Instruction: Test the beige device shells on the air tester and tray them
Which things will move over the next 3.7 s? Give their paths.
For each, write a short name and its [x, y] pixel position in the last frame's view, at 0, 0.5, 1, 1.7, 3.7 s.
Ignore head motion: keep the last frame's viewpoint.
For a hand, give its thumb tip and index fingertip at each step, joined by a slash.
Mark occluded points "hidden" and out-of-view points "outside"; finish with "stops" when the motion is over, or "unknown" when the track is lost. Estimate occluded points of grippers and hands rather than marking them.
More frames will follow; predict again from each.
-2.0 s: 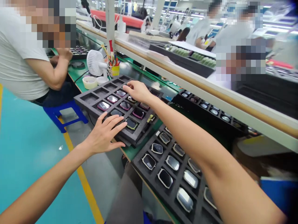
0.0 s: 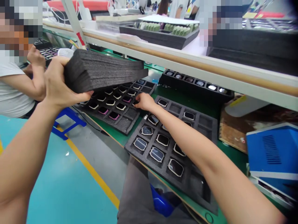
stack of black foam trays: [105, 70] [104, 85] [103, 69] [100, 65] [119, 92]
beige device shell: [136, 103] [158, 95] [175, 106] [176, 104] [176, 104]
beige device shell: hidden hidden hidden [122, 110] [212, 116]
left hand: [93, 92]/[75, 69] [102, 107]/[91, 85] [98, 92]/[77, 65] [97, 82]/[85, 56] [118, 142]/[120, 133]
right hand: [136, 106]/[135, 101] [158, 97]/[159, 95] [172, 107]/[171, 104] [122, 113]/[121, 108] [226, 129]/[225, 119]

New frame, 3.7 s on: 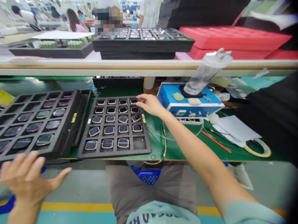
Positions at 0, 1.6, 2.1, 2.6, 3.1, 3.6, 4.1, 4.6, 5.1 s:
stack of black foam trays: [40, 121] hidden [17, 132] [50, 120] stops
beige device shell: hidden [73, 108] [111, 108] [138, 114] [157, 130] [157, 130] [157, 130] [161, 124] [164, 118]
clear air tube: [175, 138] [175, 138] [175, 138] [175, 138] [175, 138] [175, 138] [174, 125] [179, 135] [176, 131]
right hand: [139, 105]/[138, 100] [76, 114]/[74, 111] [112, 105]/[112, 106] [141, 114]/[138, 113] [159, 143]/[157, 136] [220, 123]/[214, 127] [157, 117]/[153, 116] [166, 107]/[160, 104] [168, 108]/[163, 107]

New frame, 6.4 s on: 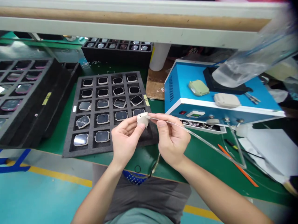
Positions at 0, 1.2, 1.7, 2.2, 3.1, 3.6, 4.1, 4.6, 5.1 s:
clear air tube: [203, 140] [201, 141] [189, 143] [180, 140] [183, 139] [187, 140] stops

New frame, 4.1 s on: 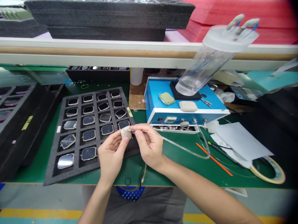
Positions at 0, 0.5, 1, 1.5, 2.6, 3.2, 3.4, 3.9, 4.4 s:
beige device shell: [126, 133] [126, 133] [126, 132] [126, 131] [131, 145] stops
beige device shell: [123, 124] [123, 124] [123, 124] [123, 124] [125, 126] [127, 132] stops
clear air tube: [176, 144] [176, 144] [177, 144] [177, 144] [185, 142] [176, 145] [174, 146] stops
left hand: [131, 137]/[124, 130] [131, 137]/[125, 130] [131, 137]/[124, 130] [130, 136]/[124, 130] [126, 126]/[123, 118] [129, 132]/[125, 128] stops
right hand: [137, 132]/[131, 130] [138, 131]/[132, 130] [137, 131]/[131, 129] [136, 130]/[130, 129] [146, 128]/[140, 127] [142, 133]/[136, 130] stops

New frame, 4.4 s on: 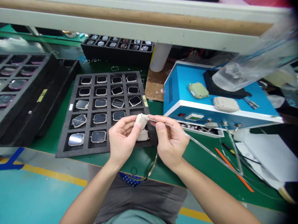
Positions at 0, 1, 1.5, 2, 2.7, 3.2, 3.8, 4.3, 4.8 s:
beige device shell: [141, 121] [142, 119] [142, 118] [141, 120] [142, 119] [141, 120] [141, 120] [141, 120] [139, 114]
clear air tube: [201, 145] [205, 146] [205, 146] [204, 146] [204, 146] [204, 147] [204, 147] [205, 146] [215, 152]
left hand: [145, 123]/[139, 118] [145, 123]/[139, 116] [145, 122]/[138, 115] [145, 122]/[139, 116] [146, 124]/[140, 117] [145, 122]/[140, 117] [146, 123]/[140, 117] [146, 122]/[140, 117] [137, 112]/[141, 111]
right hand: [158, 124]/[153, 119] [157, 121]/[152, 118] [157, 120]/[151, 117] [157, 121]/[151, 118] [157, 121]/[151, 118] [157, 122]/[151, 118] [157, 122]/[151, 118] [156, 121]/[151, 118] [164, 121]/[158, 116]

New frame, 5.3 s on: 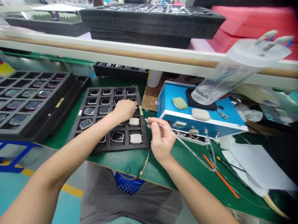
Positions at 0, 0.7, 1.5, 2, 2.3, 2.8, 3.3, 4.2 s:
beige device shell: [134, 110] [132, 124] stops
clear air tube: [189, 149] [174, 148] [172, 147] [175, 148] [175, 148] stops
left hand: [135, 107]/[135, 107] [138, 130]/[135, 123] stops
right hand: [153, 124]/[148, 122] [144, 129]/[139, 126] [143, 130]/[139, 127] [143, 128]/[138, 126] stops

